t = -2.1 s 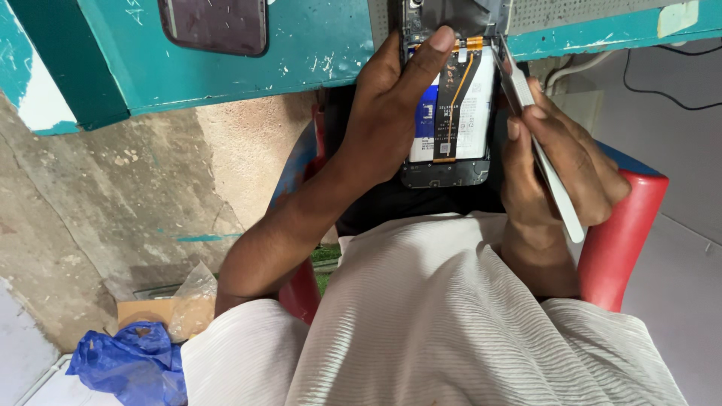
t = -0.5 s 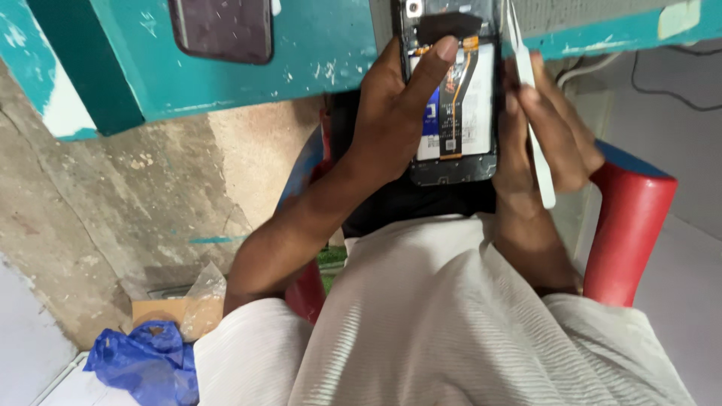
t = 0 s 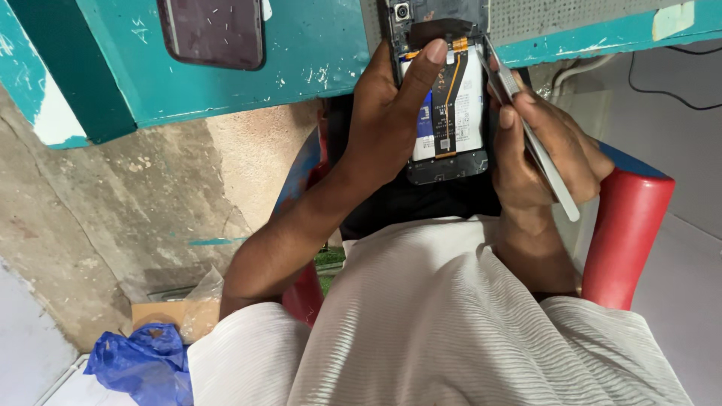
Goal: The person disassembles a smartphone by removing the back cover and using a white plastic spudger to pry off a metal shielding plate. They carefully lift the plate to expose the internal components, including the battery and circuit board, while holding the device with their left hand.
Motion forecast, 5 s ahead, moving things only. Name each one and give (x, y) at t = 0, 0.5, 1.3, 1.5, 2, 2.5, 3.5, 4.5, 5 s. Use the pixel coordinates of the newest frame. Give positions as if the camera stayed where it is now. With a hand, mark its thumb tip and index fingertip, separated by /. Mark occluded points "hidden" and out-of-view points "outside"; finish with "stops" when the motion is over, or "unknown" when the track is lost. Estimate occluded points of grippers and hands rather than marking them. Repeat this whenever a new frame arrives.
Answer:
silver metal tweezers: (530, 130) (557, 121) (564, 119) (565, 118) (566, 118) (569, 117) (571, 119) (512, 125) (511, 121)
right hand: (510, 106)/(523, 98) (523, 91)/(540, 78) (526, 84)/(547, 71) (526, 85)/(548, 70) (528, 86)/(548, 70) (532, 86)/(549, 71) (533, 87)/(548, 70) (493, 103)/(503, 100) (495, 98)/(501, 99)

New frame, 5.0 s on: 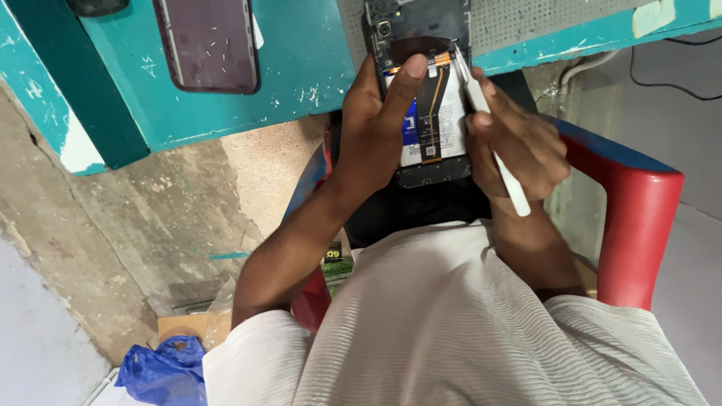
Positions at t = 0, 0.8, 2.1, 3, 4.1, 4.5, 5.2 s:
opened black smartphone: (425, 73) (436, 84) (439, 90) (442, 87) (450, 74) (446, 72) (440, 110)
silver metal tweezers: (490, 130) (512, 141) (528, 154) (533, 140) (560, 110) (551, 110) (514, 191)
left hand: (416, 65)/(426, 55) (427, 86)/(438, 68) (427, 102)/(433, 85) (430, 94)/(438, 80) (426, 81)/(447, 64) (423, 80)/(444, 70) (411, 102)/(438, 88)
right hand: (472, 109)/(479, 109) (493, 119)/(501, 128) (514, 146)/(522, 147) (526, 146)/(542, 131) (556, 122)/(576, 103) (543, 118)/(561, 106) (494, 169)/(506, 172)

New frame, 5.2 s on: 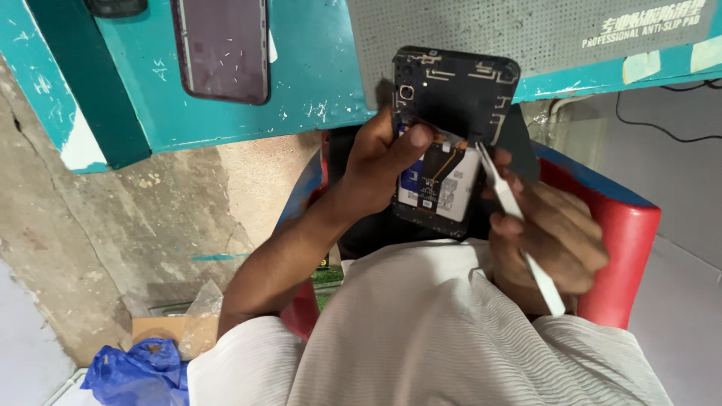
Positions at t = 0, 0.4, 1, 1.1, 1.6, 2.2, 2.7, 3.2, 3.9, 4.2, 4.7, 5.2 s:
opened black smartphone: (447, 141) (436, 151) (433, 157) (435, 159) (433, 161) (436, 157) (433, 147) (439, 132) (439, 119) (433, 110) (426, 117) (421, 128)
silver metal tweezers: (517, 226) (502, 264) (602, 226) (601, 220) (596, 210) (585, 228) (578, 211) (570, 148) (601, 129) (632, 60) hidden hidden
left hand: (421, 132)/(445, 118) (414, 135)/(443, 133) (408, 128)/(447, 144) (408, 130)/(447, 147) (406, 128)/(448, 153) (408, 123)/(449, 153) (410, 122)/(449, 127) (412, 103)/(452, 112) (422, 93)/(458, 91) (410, 84)/(453, 82) (409, 93)/(457, 85) (410, 97)/(452, 89)
right hand: (498, 203)/(509, 207) (481, 247)/(498, 246) (573, 215)/(598, 191) (568, 208)/(591, 182) (572, 180)/(601, 176) (561, 215)/(584, 197) (551, 223)/(561, 206) (578, 144)/(573, 140) (590, 129)/(615, 101) (596, 34)/(597, 4) (524, 77)/(505, 55) (474, 105)/(475, 76)

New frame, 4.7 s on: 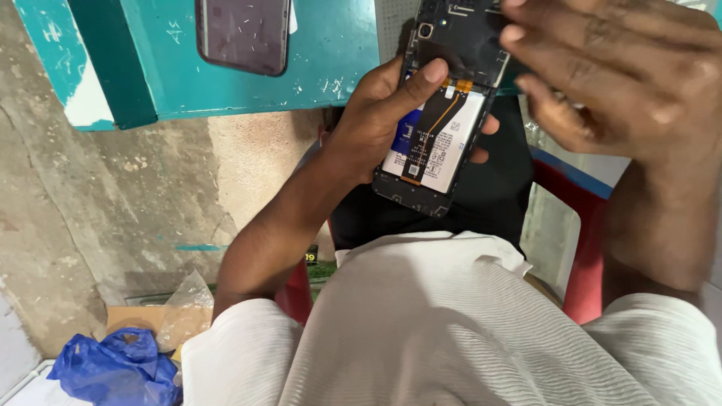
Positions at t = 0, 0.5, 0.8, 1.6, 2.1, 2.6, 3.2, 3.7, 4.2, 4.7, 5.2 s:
opened black smartphone: (444, 95) (439, 104) (440, 103) (457, 101) (466, 144) (468, 162) (469, 167) (467, 160) (461, 137) (443, 89) (480, 66)
left hand: (433, 66)/(474, 67) (432, 71)/(467, 73) (439, 82)/(468, 72) (463, 129)/(456, 91) (472, 161)/(469, 120) (462, 167)/(460, 132) (455, 168)/(453, 136) (454, 164)/(454, 133) (455, 147)/(453, 122) (437, 123)/(428, 88) (465, 112)/(450, 51)
right hand: (539, 60)/(524, 35) (493, 81)/(496, 51) (482, 91)/(495, 42) (497, 112)/(544, 77) (490, 148)/(548, 132) (510, 162)/(559, 138) (512, 161)/(550, 146) (517, 165)/(548, 146) (503, 123)/(532, 102) (508, 77)/(535, 55) (531, 48)/(548, 43)

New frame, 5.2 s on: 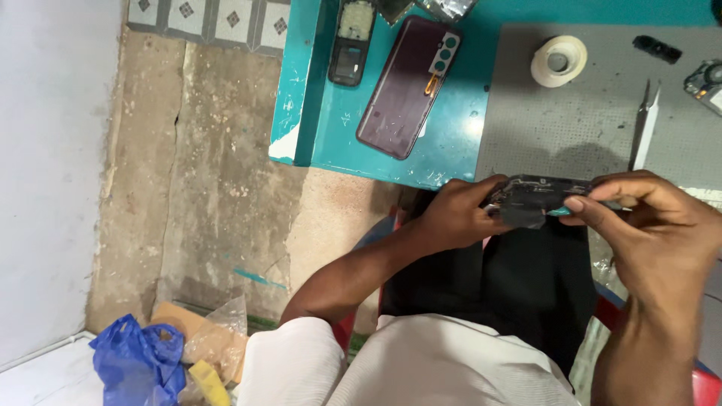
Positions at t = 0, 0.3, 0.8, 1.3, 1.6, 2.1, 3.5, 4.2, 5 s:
opened black smartphone: (539, 197) (541, 198) (544, 196) (528, 203) (533, 215) (527, 212) (508, 206) (509, 207) (512, 215)
silver metal tweezers: (646, 130) (646, 130) (646, 130) (646, 130) (646, 130) (646, 130) (660, 190) (654, 174) (646, 224)
left hand: (521, 226)/(518, 182) (524, 224)/(520, 180) (530, 224)/(527, 182) (528, 222)/(526, 193) (533, 223)/(533, 197) (531, 225)/(532, 196) (506, 221)/(506, 180) (504, 213)/(515, 202) (507, 220)/(526, 207)
right hand: (578, 196)/(591, 196) (578, 197)/(591, 197) (582, 203)/(603, 203) (559, 203)/(587, 195) (553, 218)/(587, 206) (551, 218)/(585, 202) (665, 210)/(653, 203) (626, 171)/(646, 159) (678, 236)/(710, 230)

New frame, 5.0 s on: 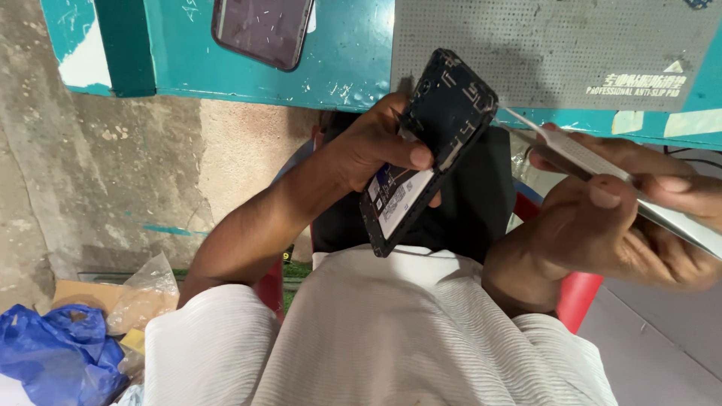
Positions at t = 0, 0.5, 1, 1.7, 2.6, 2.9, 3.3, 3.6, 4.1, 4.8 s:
opened black smartphone: (429, 152) (427, 153) (432, 154) (426, 155) (462, 104) (475, 124) (480, 147) (479, 150) (484, 150) (437, 102)
silver metal tweezers: (615, 184) (610, 177) (617, 169) (593, 148) (613, 150) (582, 159) (586, 209) (561, 213) (576, 221) (584, 107)
left hand: (422, 162)/(446, 138) (423, 162)/(448, 140) (432, 166)/(451, 147) (425, 162)/(442, 147) (458, 146)/(438, 99) (463, 154)/(453, 107) (449, 158)/(452, 125) (451, 152)/(453, 127) (446, 155)/(454, 124) (453, 115)/(446, 98)
right hand: (634, 174)/(674, 162) (615, 166)/(633, 141) (594, 171)/(603, 155) (598, 155)/(619, 134) (634, 154)/(613, 145) (617, 168)/(601, 136) (576, 216)/(562, 187) (563, 201)/(561, 164) (587, 215)/(566, 188) (628, 119)/(592, 101)

